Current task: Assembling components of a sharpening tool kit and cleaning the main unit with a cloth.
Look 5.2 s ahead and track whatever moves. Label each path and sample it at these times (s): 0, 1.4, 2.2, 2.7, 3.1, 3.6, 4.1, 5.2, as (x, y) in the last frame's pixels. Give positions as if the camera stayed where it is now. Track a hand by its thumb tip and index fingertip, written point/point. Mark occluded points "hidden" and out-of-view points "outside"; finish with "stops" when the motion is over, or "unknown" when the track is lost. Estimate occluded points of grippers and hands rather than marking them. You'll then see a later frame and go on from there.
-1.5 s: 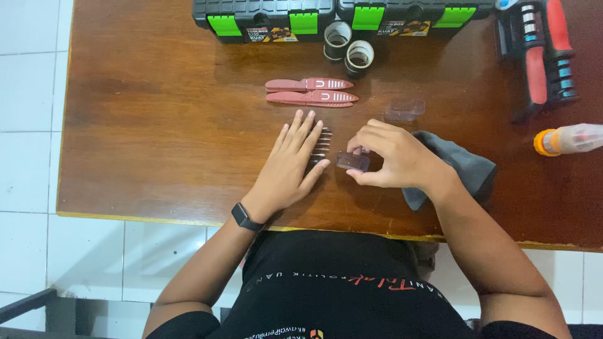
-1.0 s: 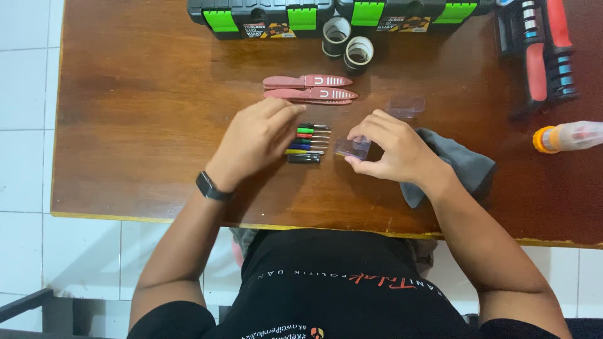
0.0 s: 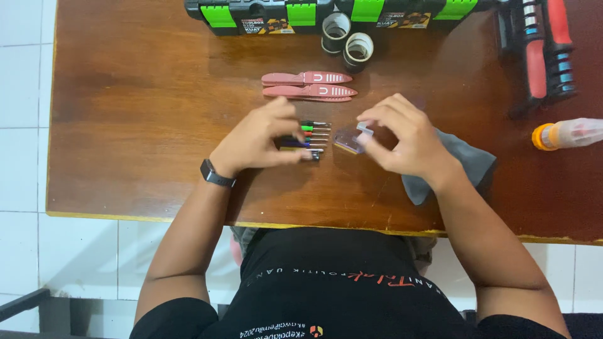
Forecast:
black cylindrical screwdriver handle: (309, 155) (338, 140) (342, 145) stops
small translucent divider insert: (365, 128) (374, 127) (364, 144) (355, 153) (357, 140) stops
left hand: (306, 159)/(296, 141) (334, 151)/(344, 130) (339, 156)/(344, 137) stops
right hand: (361, 138)/(362, 120) (376, 134)/(389, 138) (371, 145)/(360, 135) (363, 151)/(357, 141) (364, 146)/(360, 139) (358, 150)/(352, 134) (357, 150)/(355, 138) (370, 147)/(366, 140)

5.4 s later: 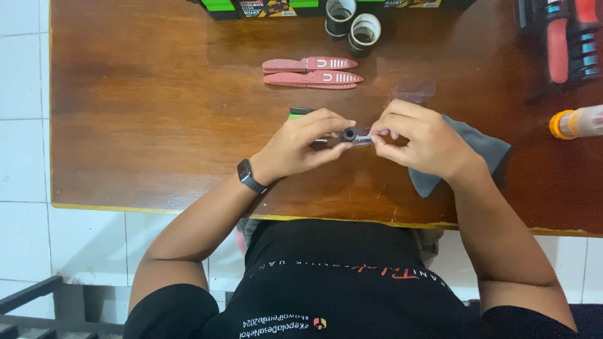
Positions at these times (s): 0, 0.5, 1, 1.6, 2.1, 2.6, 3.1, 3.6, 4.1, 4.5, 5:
black mini screwdriver: (302, 111) (302, 111) (302, 111) (322, 109) (335, 119) (332, 123) (352, 132) (353, 135) stops
red mini screwdriver: hidden hidden (304, 125) (304, 125) (304, 125) (304, 125) (304, 125) (304, 125) (304, 125) (304, 125) (323, 126)
left hand: (347, 149)/(354, 123) (342, 157)/(347, 128) (295, 119)/(298, 111) (301, 114)/(311, 106) (326, 125)/(331, 118) (326, 119)/(330, 111) (344, 140)/(352, 127) (353, 145)/(358, 137) (351, 148)/(360, 129) (314, 131)/(313, 120) (314, 136)/(313, 125)

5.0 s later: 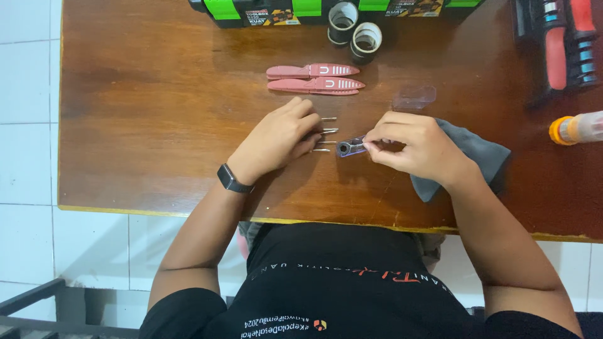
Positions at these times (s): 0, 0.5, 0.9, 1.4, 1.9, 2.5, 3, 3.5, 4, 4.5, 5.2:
bright green mini screwdriver: (325, 119) (325, 119) (325, 119) (325, 119) (325, 119) (325, 119) (335, 137) (355, 150) stops
red mini screwdriver: (325, 129) (327, 126) hidden hidden hidden (301, 162) hidden hidden hidden hidden hidden
left hand: (316, 140)/(315, 129) (319, 136)/(323, 127) (323, 132)/(322, 125) (324, 118)/(323, 113) (327, 137)/(324, 130) (307, 127)/(309, 116) (331, 149)/(328, 131) (351, 158)/(353, 145) (350, 157)/(354, 145) (345, 164)/(350, 135) (349, 160)/(351, 142)

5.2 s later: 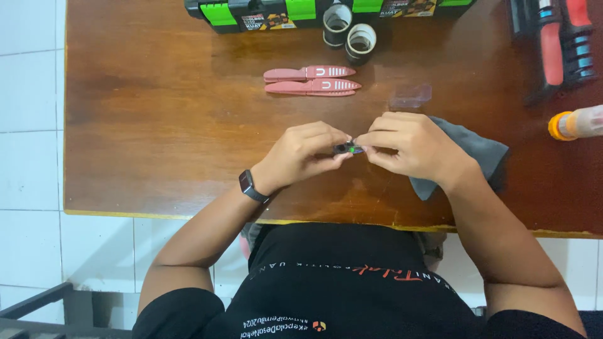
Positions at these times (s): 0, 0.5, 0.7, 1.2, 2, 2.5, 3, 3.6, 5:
left hand: (345, 159)/(346, 141) (350, 156)/(350, 140) (351, 156)/(350, 140) (350, 157)/(350, 138) (349, 157)/(352, 136) (347, 155)/(352, 135) (345, 156)/(349, 135) (346, 154)/(350, 132) (305, 142)/(306, 133)

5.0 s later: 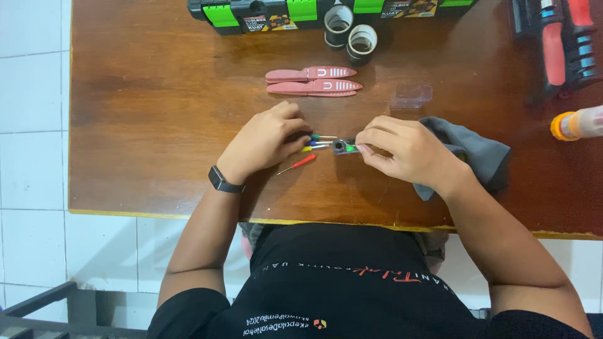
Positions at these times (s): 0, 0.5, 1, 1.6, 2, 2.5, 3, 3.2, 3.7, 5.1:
teal mini screwdriver: (317, 137) (323, 127) (341, 146) (346, 147) (350, 147) (355, 148) (355, 146) (355, 145) hidden (349, 151)
left hand: (307, 142)/(307, 133) (317, 135)/(322, 123) (339, 154)/(340, 140) (353, 161)/(355, 140) (347, 158)/(350, 137) (342, 160)/(346, 130) (337, 149)/(339, 139) (341, 149)/(345, 138) (348, 147)/(350, 139) (301, 137)/(300, 124)
right hand: (362, 150)/(360, 144) (362, 149)/(363, 143) (363, 152)/(361, 144) (362, 148)/(360, 139) (360, 150)/(356, 140) (357, 156)/(357, 143) (361, 158)/(359, 143) (361, 157)/(358, 141) (358, 156)/(357, 143) (356, 161)/(356, 147)

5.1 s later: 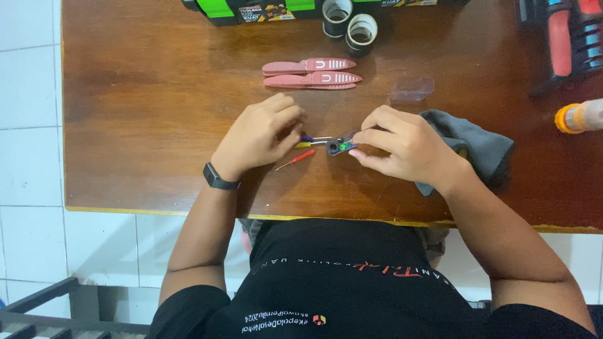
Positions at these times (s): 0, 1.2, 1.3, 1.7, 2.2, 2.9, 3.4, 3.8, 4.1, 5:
red mini screwdriver: (299, 157) (299, 157) (299, 157) (299, 157) (299, 157) (299, 157) (299, 157) (299, 157) (299, 157) (322, 160)
blue mini screwdriver: (309, 138) (351, 144) (349, 142) (356, 138) (352, 140) stops
yellow mini screwdriver: (306, 144) (306, 144) (306, 144) (306, 144) (313, 142) (305, 127) (343, 158) (370, 139) (367, 135) hidden
left hand: (299, 132)/(299, 119) (333, 152)/(338, 139) (333, 153)/(334, 133) (306, 152)/(296, 142) (306, 151)/(310, 142) (302, 137)/(301, 130) (332, 164)/(332, 157) (315, 143)/(314, 143) (307, 167)/(295, 149) (315, 167)/(320, 161)
right hand: (356, 157)/(356, 142) (364, 152)/(363, 140) (369, 144)/(368, 136) (362, 138)/(361, 131) (353, 142)/(352, 134) (357, 139)/(353, 123) (352, 164)/(348, 151) (372, 142)/(372, 133) (368, 138)/(370, 129) (356, 148)/(352, 139)

